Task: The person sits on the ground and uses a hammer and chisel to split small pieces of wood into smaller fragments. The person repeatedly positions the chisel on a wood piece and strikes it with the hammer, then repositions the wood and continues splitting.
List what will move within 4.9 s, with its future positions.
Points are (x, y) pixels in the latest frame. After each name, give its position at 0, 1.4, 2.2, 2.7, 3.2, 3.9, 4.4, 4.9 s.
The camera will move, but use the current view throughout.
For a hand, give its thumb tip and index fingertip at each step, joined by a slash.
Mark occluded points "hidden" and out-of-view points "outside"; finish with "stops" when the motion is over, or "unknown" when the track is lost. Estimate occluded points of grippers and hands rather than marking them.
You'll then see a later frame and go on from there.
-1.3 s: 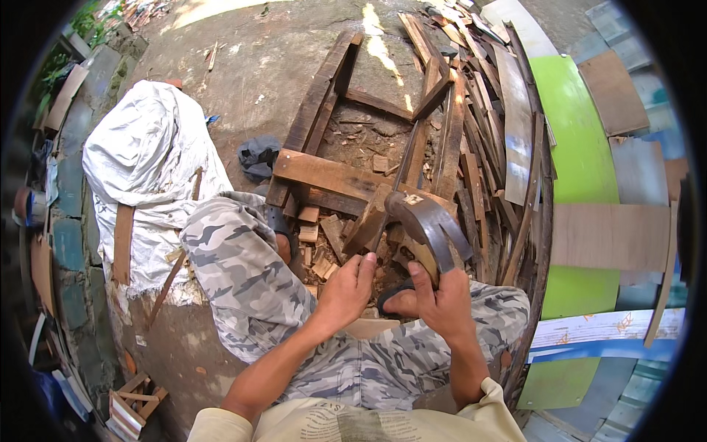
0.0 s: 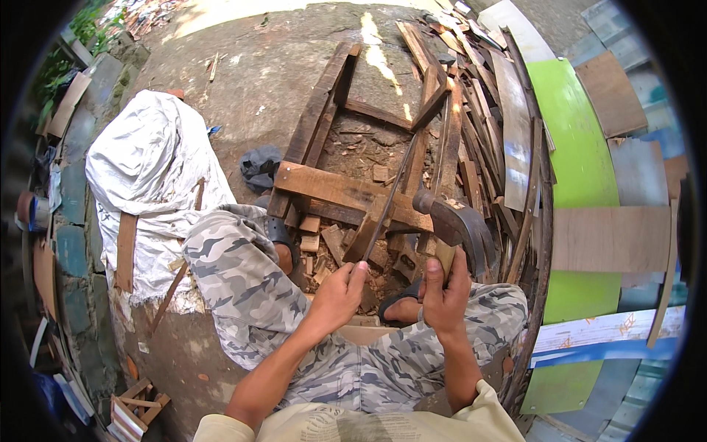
claw hammer with wooden handle: (446, 252) (447, 306) (448, 283) (465, 283) (458, 299) (439, 291) (418, 275) (433, 278)
long machete knife: (383, 215) (401, 256) (398, 242) (395, 257) (399, 277) (390, 263) (385, 256) (399, 267)
chunky wood block: (367, 228) (403, 252) (408, 237) (404, 248) (397, 256) stops
left hand: (362, 263)/(362, 283) (365, 306)/(350, 309) (357, 289)/(342, 307) (358, 296)/(343, 310) (357, 323)/(338, 328) (351, 319)/(337, 317) (349, 318)/(337, 320) (363, 318)/(346, 322)
right hand: (430, 260)/(436, 251) (432, 318)/(444, 286) (431, 297)/(438, 277) (444, 294)/(453, 275) (438, 302)/(442, 295) (417, 287)/(428, 282) (393, 274)/(405, 267) (420, 276)/(421, 273)

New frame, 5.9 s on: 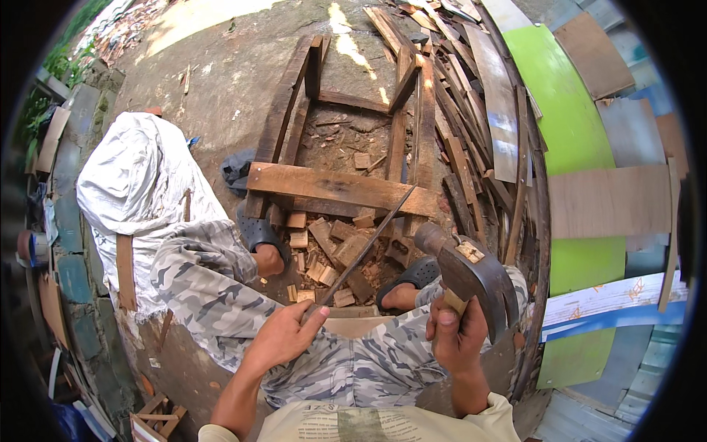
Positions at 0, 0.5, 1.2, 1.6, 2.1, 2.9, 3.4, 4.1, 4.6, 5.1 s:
claw hammer with wooden handle: (457, 296) (446, 299) (476, 323) (481, 316) (493, 321) (422, 315) (423, 308) (457, 307) (430, 298) (422, 290)
long machete knife: (360, 256) (375, 276) (370, 262) (364, 256) (378, 263) (383, 266) (377, 265) (373, 267) (368, 273) (369, 261)
left hand: (327, 310)/(312, 323) (339, 327)/(325, 333) (330, 313)/(316, 327) (329, 303)/(312, 320) (341, 309)/(326, 322) (347, 312)/(333, 322) (344, 304)/(331, 315) (336, 312)/(322, 323) (330, 312)/(316, 327) (337, 299)/(320, 316)
right hand: (442, 312)/(442, 280) (434, 310)/(434, 286) (449, 342)/(452, 306) (456, 336)/(455, 296) (468, 339)/(464, 304) (407, 331)/(423, 311) (412, 315)/(414, 307) (448, 323)/(437, 318) (422, 309)/(418, 308) (412, 298)/(410, 295)

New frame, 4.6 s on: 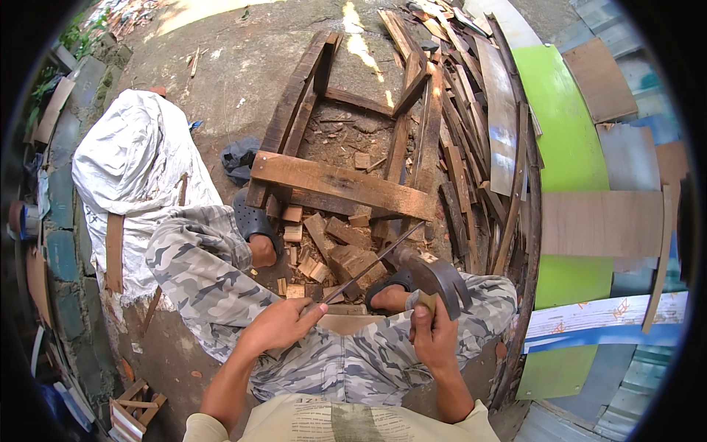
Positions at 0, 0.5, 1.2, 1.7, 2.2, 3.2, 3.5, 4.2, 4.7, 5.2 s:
claw hammer with wooden handle: (428, 296) (418, 289) (418, 274) (416, 260) (458, 289) (433, 273) (406, 268) (422, 272) (421, 272) (408, 262)
long machete knife: (366, 269) (368, 257) (368, 260) (376, 256) (380, 254) (362, 247) (372, 249) (350, 203) (381, 186) (373, 187)
chunky wood block: (356, 265) (356, 265) (356, 265) (356, 265) (356, 265) (356, 265) (356, 265) (356, 265) (356, 265) (361, 249)
left hand: (326, 305)/(309, 320) (333, 292)/(314, 308) (338, 296)/(322, 312) (357, 298)/(335, 316) (364, 306)/(339, 315) (348, 296)/(333, 302) (354, 300)/(337, 301) (341, 257)/(320, 253) (360, 202)/(357, 180) (386, 263)/(390, 235)
right hand: (420, 307)/(414, 306) (408, 296)/(405, 293) (409, 278)/(411, 285) (386, 261)/(405, 255) (451, 281)/(440, 285) (394, 269)/(408, 266) (373, 268)/(394, 255) (403, 267)/(408, 266) (403, 267)/(409, 265) (384, 266)/(391, 257)

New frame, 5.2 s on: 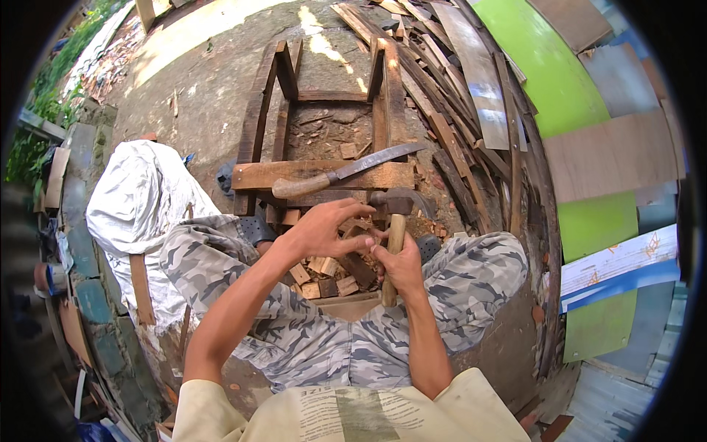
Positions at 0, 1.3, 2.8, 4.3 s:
claw hammer with wooden handle: (397, 235) (406, 194) (406, 201) (406, 201)
long machete knife: (348, 171) (348, 171) (386, 203) (305, 212)
chunky wood block: (356, 234) (303, 223) (290, 242) (300, 229)
left hand: (368, 239)/(369, 211) (310, 221)/(296, 205) (269, 232)/(281, 242) (282, 231)/(283, 232)
right hand: (370, 244)/(379, 234) (402, 211)/(416, 193) (394, 253)/(410, 217) (319, 277)/(326, 272)

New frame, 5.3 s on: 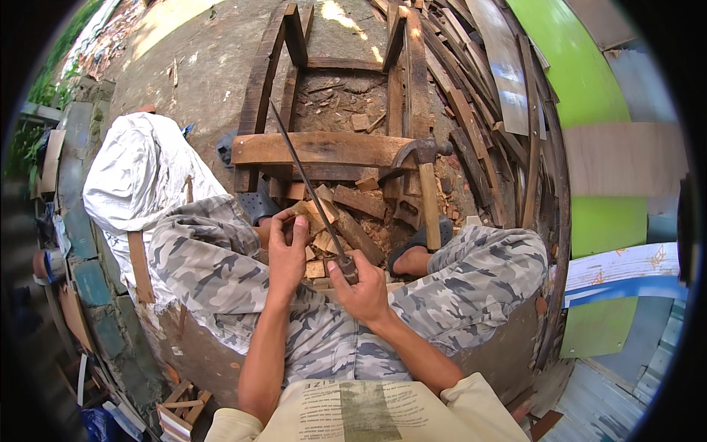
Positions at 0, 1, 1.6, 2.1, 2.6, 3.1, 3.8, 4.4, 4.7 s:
long machete knife: (313, 193) (328, 194) (327, 200) (321, 197) (307, 205) (337, 199) (364, 273) (317, 155) (315, 161)
chunky wood block: (315, 215) (325, 221) (322, 222) (320, 218) (324, 220) (338, 217) hidden hidden hidden
left hand: (301, 216)/(298, 213) (323, 222)/(311, 214) (324, 223)/(312, 215) (320, 221)/(310, 214) (310, 222)/(307, 215) (337, 219)/(325, 212) (448, 190)/(465, 112) (441, 225)/(488, 175) (412, 199)/(444, 158)
right hand: (330, 266)/(339, 257) (339, 267)/(349, 267) (339, 268)/(349, 268) (337, 268)/(348, 264) (333, 279)/(346, 270) (353, 275)/(365, 271) (353, 273)/(362, 268) (340, 269)/(351, 255) (334, 263)/(345, 254)

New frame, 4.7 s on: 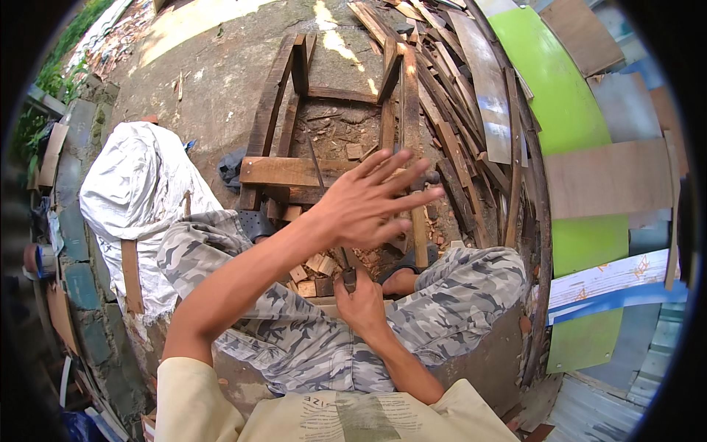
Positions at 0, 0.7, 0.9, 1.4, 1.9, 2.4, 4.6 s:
long machete knife: (321, 186) (323, 178) (324, 164) (319, 175) (346, 240) (311, 249) (307, 173)
left hand: (408, 220)/(436, 186) (413, 238)/(444, 204) (417, 237)/(448, 202) (394, 230)/(423, 205) (359, 207)/(377, 184) (356, 211)/(373, 160) (392, 215)/(419, 184)
right hand: (334, 278)/(344, 271) (338, 274)/(348, 266) (342, 276)/(351, 265) (333, 272)/(341, 260) (342, 273)/(353, 270) (333, 297)/(346, 286) (338, 266)/(347, 263)

